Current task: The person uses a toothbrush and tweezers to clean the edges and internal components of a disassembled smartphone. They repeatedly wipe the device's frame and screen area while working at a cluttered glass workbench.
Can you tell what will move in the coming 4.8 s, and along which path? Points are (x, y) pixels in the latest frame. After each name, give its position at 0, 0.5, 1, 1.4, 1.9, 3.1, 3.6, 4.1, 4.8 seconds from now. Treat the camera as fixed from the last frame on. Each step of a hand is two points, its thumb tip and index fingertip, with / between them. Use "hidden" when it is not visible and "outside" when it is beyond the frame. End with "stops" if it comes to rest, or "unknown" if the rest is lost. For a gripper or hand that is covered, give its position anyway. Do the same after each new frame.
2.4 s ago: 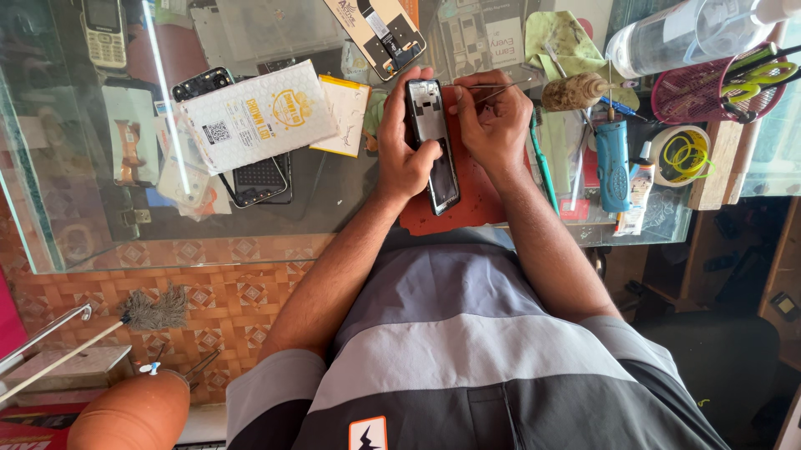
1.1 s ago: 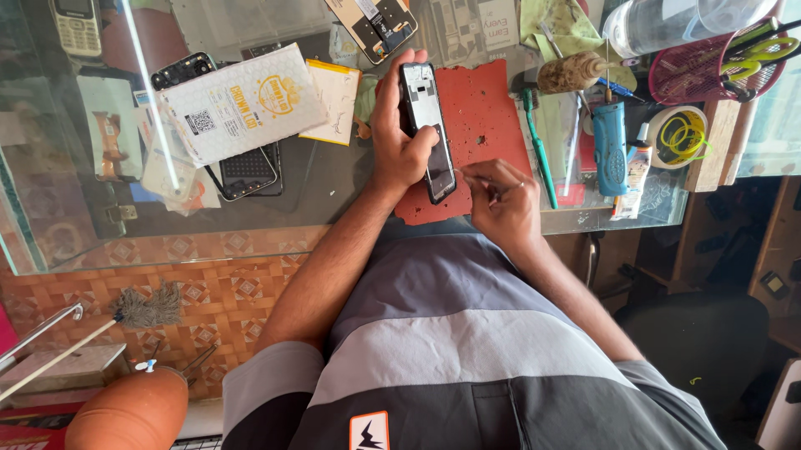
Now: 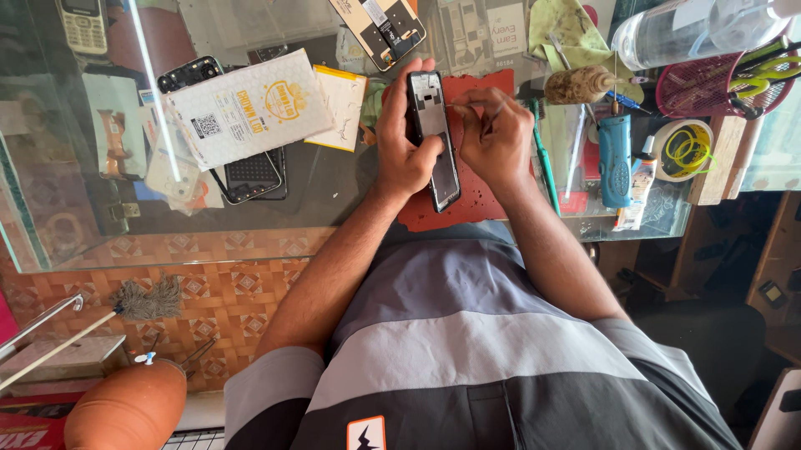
disassembled smartphone frame: (433, 140) (431, 139) (430, 139) (429, 140) (430, 138) (431, 139) (430, 140) (419, 147) (407, 178)
metal tweezers: (477, 108) (480, 100) (484, 154) (487, 198) (476, 78) (478, 145) (492, 202) (502, 194) (493, 209)
left hand: (426, 137)/(413, 60) (426, 138)/(412, 62) (425, 138)/(412, 61) (423, 140)/(411, 65) (426, 136)/(412, 59) (425, 138)/(414, 62) (426, 139)/(414, 62) (425, 168)/(384, 134) (425, 205)/(387, 127)
right hand: (463, 98)/(462, 97) (463, 93)/(462, 90) (470, 143)/(467, 141) (474, 186)/(471, 183) (456, 70)/(462, 75) (468, 140)/(466, 136) (470, 198)/(475, 197) (474, 180)/(477, 173) (474, 192)/(480, 192)

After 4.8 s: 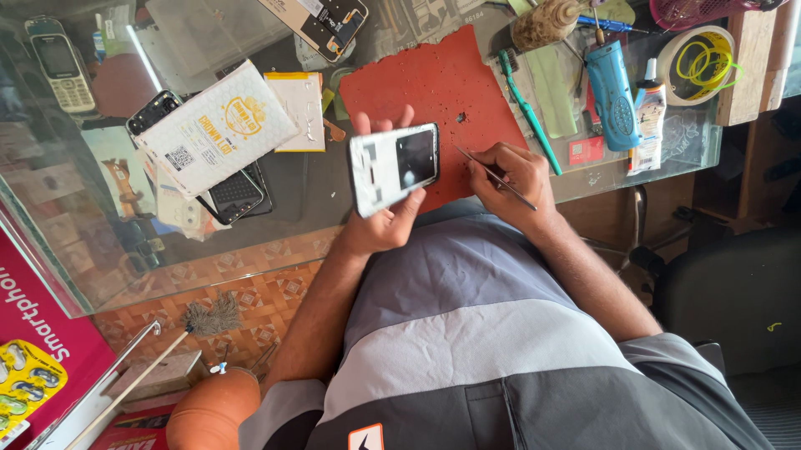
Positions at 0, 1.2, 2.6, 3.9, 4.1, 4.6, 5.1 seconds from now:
disassembled smartphone frame: (394, 166) (394, 183) (374, 125) (391, 173) stops
metal tweezers: (497, 177) (469, 193) (468, 166) (485, 175) (485, 180) (474, 185) (474, 175)
left hand: (420, 190)/(361, 118) (434, 201)/(386, 154) (407, 164)/(312, 97) (435, 197)/(362, 176) (437, 199)/(364, 177) (437, 200)/(367, 179) (433, 198)/(360, 173)
right hand: (474, 164)/(480, 162) (447, 170)/(448, 159) (446, 147)/(452, 143) (457, 154)/(466, 157) (456, 157)/(465, 158) (449, 156)/(459, 157) (446, 154)/(459, 155)

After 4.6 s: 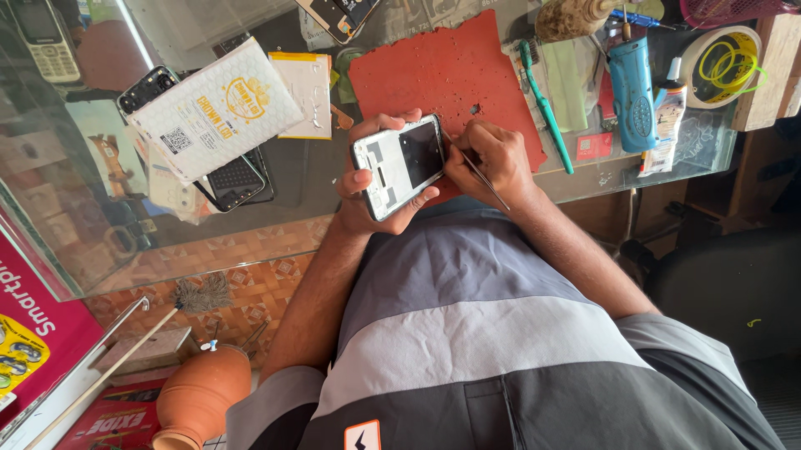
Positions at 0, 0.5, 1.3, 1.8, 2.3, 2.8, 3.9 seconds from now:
disassembled smartphone frame: (399, 165) (397, 162) (388, 142) (375, 96) (400, 98) (398, 92) (406, 99)
metal tweezers: (479, 176) (479, 166) (474, 157) (468, 155) (486, 179) (474, 158) (491, 183)
left hand: (442, 192)/(374, 171) (438, 190)/(368, 164) (427, 177)/(342, 127) (407, 135)/(314, 44) (412, 103)/(355, 21) (393, 97)/(360, 9) (398, 100)/(368, 13)
right hand: (455, 146)/(465, 147) (452, 143)/(465, 145) (446, 132)/(457, 131) (442, 128)/(448, 123) (457, 159)/(467, 158) (446, 134)/(455, 131) (458, 158)/(470, 159)

